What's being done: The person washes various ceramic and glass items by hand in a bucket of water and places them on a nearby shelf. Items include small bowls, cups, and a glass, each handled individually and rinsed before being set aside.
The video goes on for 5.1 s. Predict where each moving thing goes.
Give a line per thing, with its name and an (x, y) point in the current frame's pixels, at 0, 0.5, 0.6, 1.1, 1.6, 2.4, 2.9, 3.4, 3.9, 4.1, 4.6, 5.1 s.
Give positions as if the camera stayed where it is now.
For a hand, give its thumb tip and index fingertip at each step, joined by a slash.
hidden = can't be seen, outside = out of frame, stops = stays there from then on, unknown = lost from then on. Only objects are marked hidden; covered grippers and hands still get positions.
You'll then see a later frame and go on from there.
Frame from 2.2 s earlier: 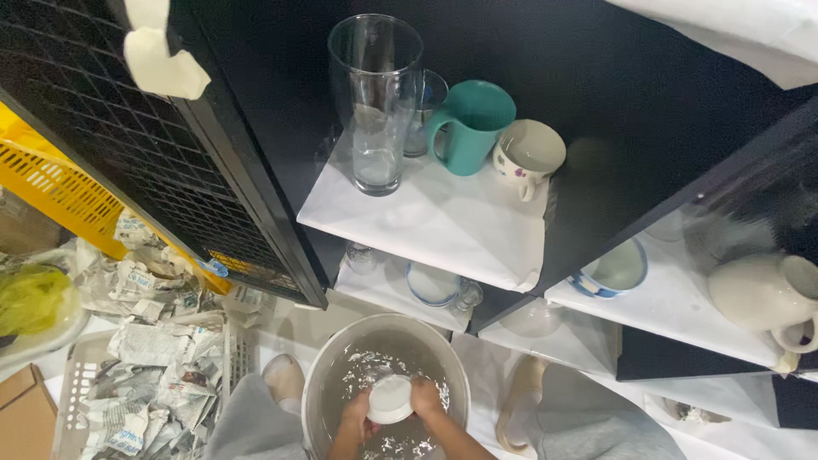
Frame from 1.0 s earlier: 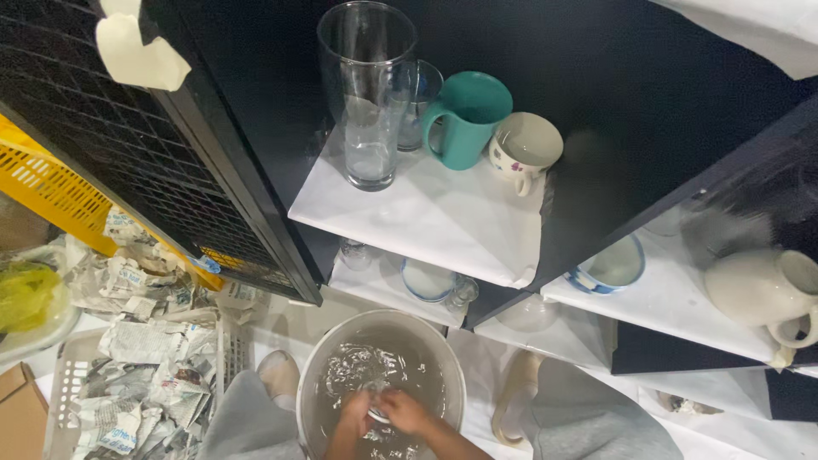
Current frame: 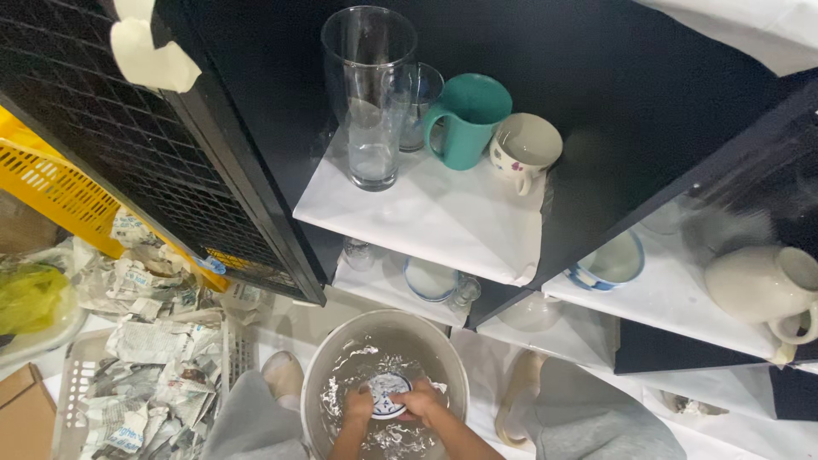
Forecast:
small blue-and-white floral saucer: (387, 396) (399, 407) (393, 399) (390, 396) (389, 404) (390, 376) (409, 379) (402, 395) stops
left hand: (369, 381)/(370, 387) (389, 392)/(376, 398) (386, 387)/(369, 406) (381, 397)/(377, 387) (379, 404)/(369, 397) (381, 374)/(367, 353) (375, 386)/(374, 363) (383, 398)/(381, 385) (393, 413)/(391, 379) stops
right hand: (391, 393)/(393, 391) (404, 387)/(412, 380) (402, 382)/(410, 377) (398, 396)/(407, 389) (402, 400)/(402, 384) (415, 393)/(409, 372) (440, 398)/(436, 372) (417, 397)/(416, 385) (419, 400)/(416, 385) (418, 397)/(413, 384) (411, 402)/(412, 390) (409, 404)/(406, 392)

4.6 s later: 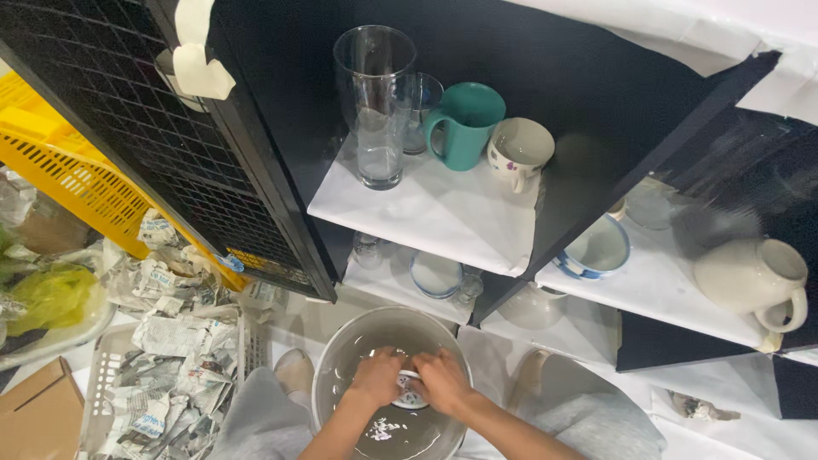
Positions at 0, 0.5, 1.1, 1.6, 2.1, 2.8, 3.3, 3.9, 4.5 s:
small blue-and-white floral saucer: (409, 387) (404, 385) (408, 377) (409, 378) (413, 369) (507, 371) (780, 425) (662, 338) hidden
left hand: (398, 394)/(401, 366) (401, 396)/(401, 367) (399, 389)/(403, 374) (387, 386)/(392, 360) (391, 393)/(383, 353) (414, 385)/(402, 358) (405, 388)/(400, 380) (401, 387)/(392, 377) (411, 398)/(405, 386)
right hand: (415, 387)/(416, 376) (413, 389)/(410, 377) (415, 385)/(416, 374) (417, 377)/(422, 366) (429, 371)/(428, 359) (529, 370)/(528, 362) (810, 445)/(796, 435) (684, 338)/(680, 334) (657, 330)/(658, 325)

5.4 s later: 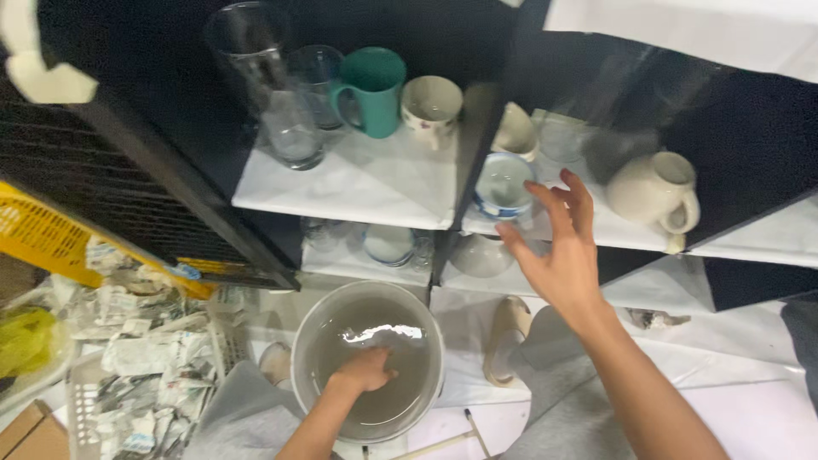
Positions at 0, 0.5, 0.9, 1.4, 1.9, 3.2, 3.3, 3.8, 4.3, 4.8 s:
blue-and-white patterned teacup: (505, 187) (517, 195) (464, 329) (383, 363) (375, 394) (383, 370) (385, 367) (388, 359) (377, 363) (379, 368)
left hand: (398, 374)/(393, 349) (386, 380)/(382, 353) (387, 360)/(391, 352) (379, 355)/(387, 350) (374, 378)/(370, 375) (376, 345)/(383, 349) (378, 347)/(383, 347) (375, 334)/(384, 344) (379, 339)/(384, 353) (384, 349)/(376, 359)
right hand: (502, 232)/(531, 189) (502, 233)/(530, 212) (464, 375)/(480, 353) (376, 386)/(386, 365) (371, 403)/(369, 388) (385, 335)/(378, 360) (390, 330)/(384, 358) (380, 331)/(376, 347) (370, 369)/(368, 364) (373, 380)/(379, 368)

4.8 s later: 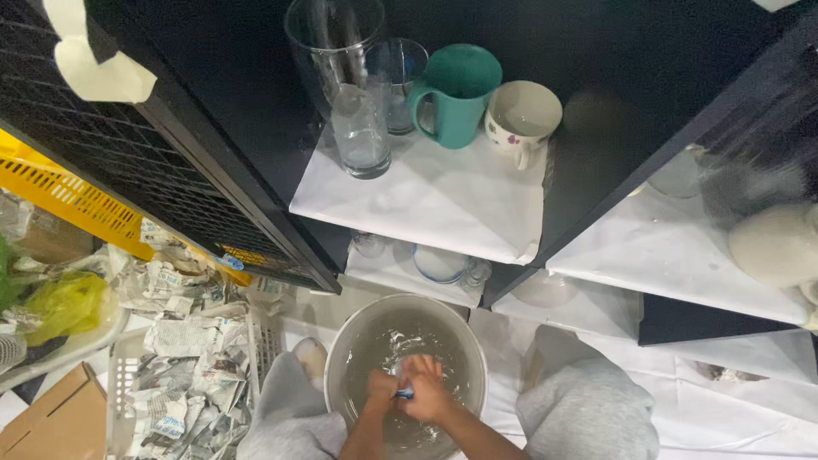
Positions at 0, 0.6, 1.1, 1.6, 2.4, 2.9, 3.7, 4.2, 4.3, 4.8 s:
blue-and-white patterned teacup: (404, 390) (419, 387) (416, 380) (407, 387) (401, 391) (418, 390) (420, 379) (407, 398) (405, 400) (403, 404)
left hand: (411, 369)/(400, 378) (415, 364)/(411, 365) (411, 357)/(415, 357) (400, 355)/(403, 363) (394, 361)/(408, 379) (420, 360)/(430, 382) (417, 353)/(411, 361) (400, 366)/(415, 379) (402, 363)/(414, 383) (411, 386)/(408, 379)
right hand: (398, 406)/(405, 393) (418, 348)/(437, 354) (423, 348)/(417, 367) (406, 354)/(399, 366) (393, 385)/(393, 384) (424, 347)/(426, 371) (426, 347)/(411, 372) (396, 375)/(403, 381) (396, 389)/(395, 387) (400, 421)/(411, 410)

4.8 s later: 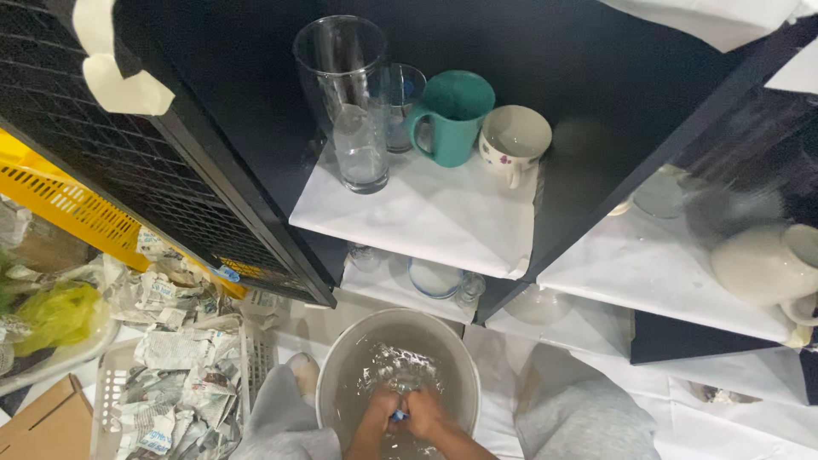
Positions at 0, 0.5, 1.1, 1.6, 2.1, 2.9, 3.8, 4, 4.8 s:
blue-and-white patterned teacup: (399, 413) (410, 375) (418, 365) (418, 368) (408, 367) (412, 387) (417, 374) (414, 370) (408, 376)
left hand: (407, 394)/(404, 388) (409, 384)/(406, 354) (417, 379)/(417, 343) (413, 386)/(418, 337) (416, 387)/(409, 337) (385, 390)/(385, 362) (393, 407)/(390, 367) (387, 404)/(385, 358) (380, 396)/(378, 354)
right hand: (396, 429)/(407, 419) (399, 399)/(423, 349) (414, 389)/(432, 347) (410, 382)/(422, 338) (395, 389)/(411, 337) (397, 408)/(410, 367) (395, 389)/(416, 357) (394, 386)/(419, 353) (402, 402)/(415, 356)

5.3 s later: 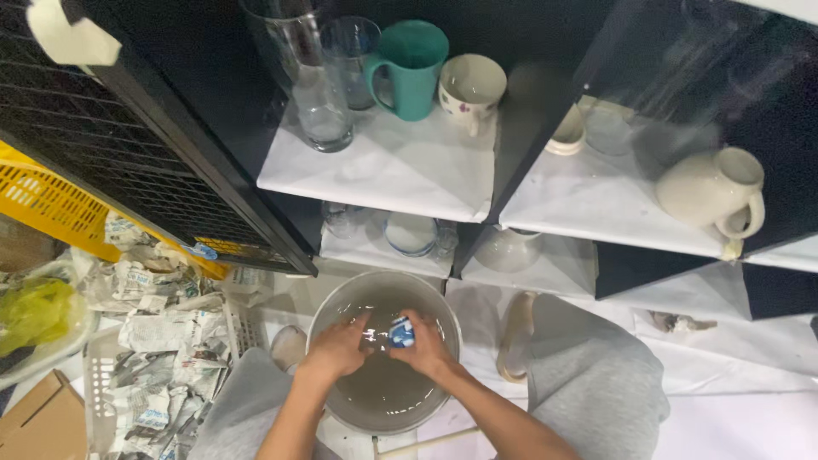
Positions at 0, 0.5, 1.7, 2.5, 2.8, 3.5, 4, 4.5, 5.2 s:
blue-and-white patterned teacup: (401, 333) (413, 315) hidden hidden hidden hidden hidden hidden hidden
cream ceramic lid: (566, 132) (566, 132) (566, 132) (566, 132) (566, 132) (566, 132) (558, 101) (590, 194) (387, 340)
left hand: (371, 352)/(365, 309) (400, 318)/(403, 293) (401, 341)/(393, 330) (418, 344)/(411, 329) (414, 346)/(408, 325) (427, 339)/(422, 317) (419, 346)/(413, 322) (419, 356)/(415, 331) (387, 328)/(392, 323)
right hand: (391, 355)/(402, 315) (413, 324)/(421, 296) (664, 243)/(655, 237) (685, 233)/(673, 226) (698, 237)/(709, 234) (794, 287)/(790, 289) (539, 146)/(547, 121) (574, 236)/(595, 239) (408, 356)/(397, 347)

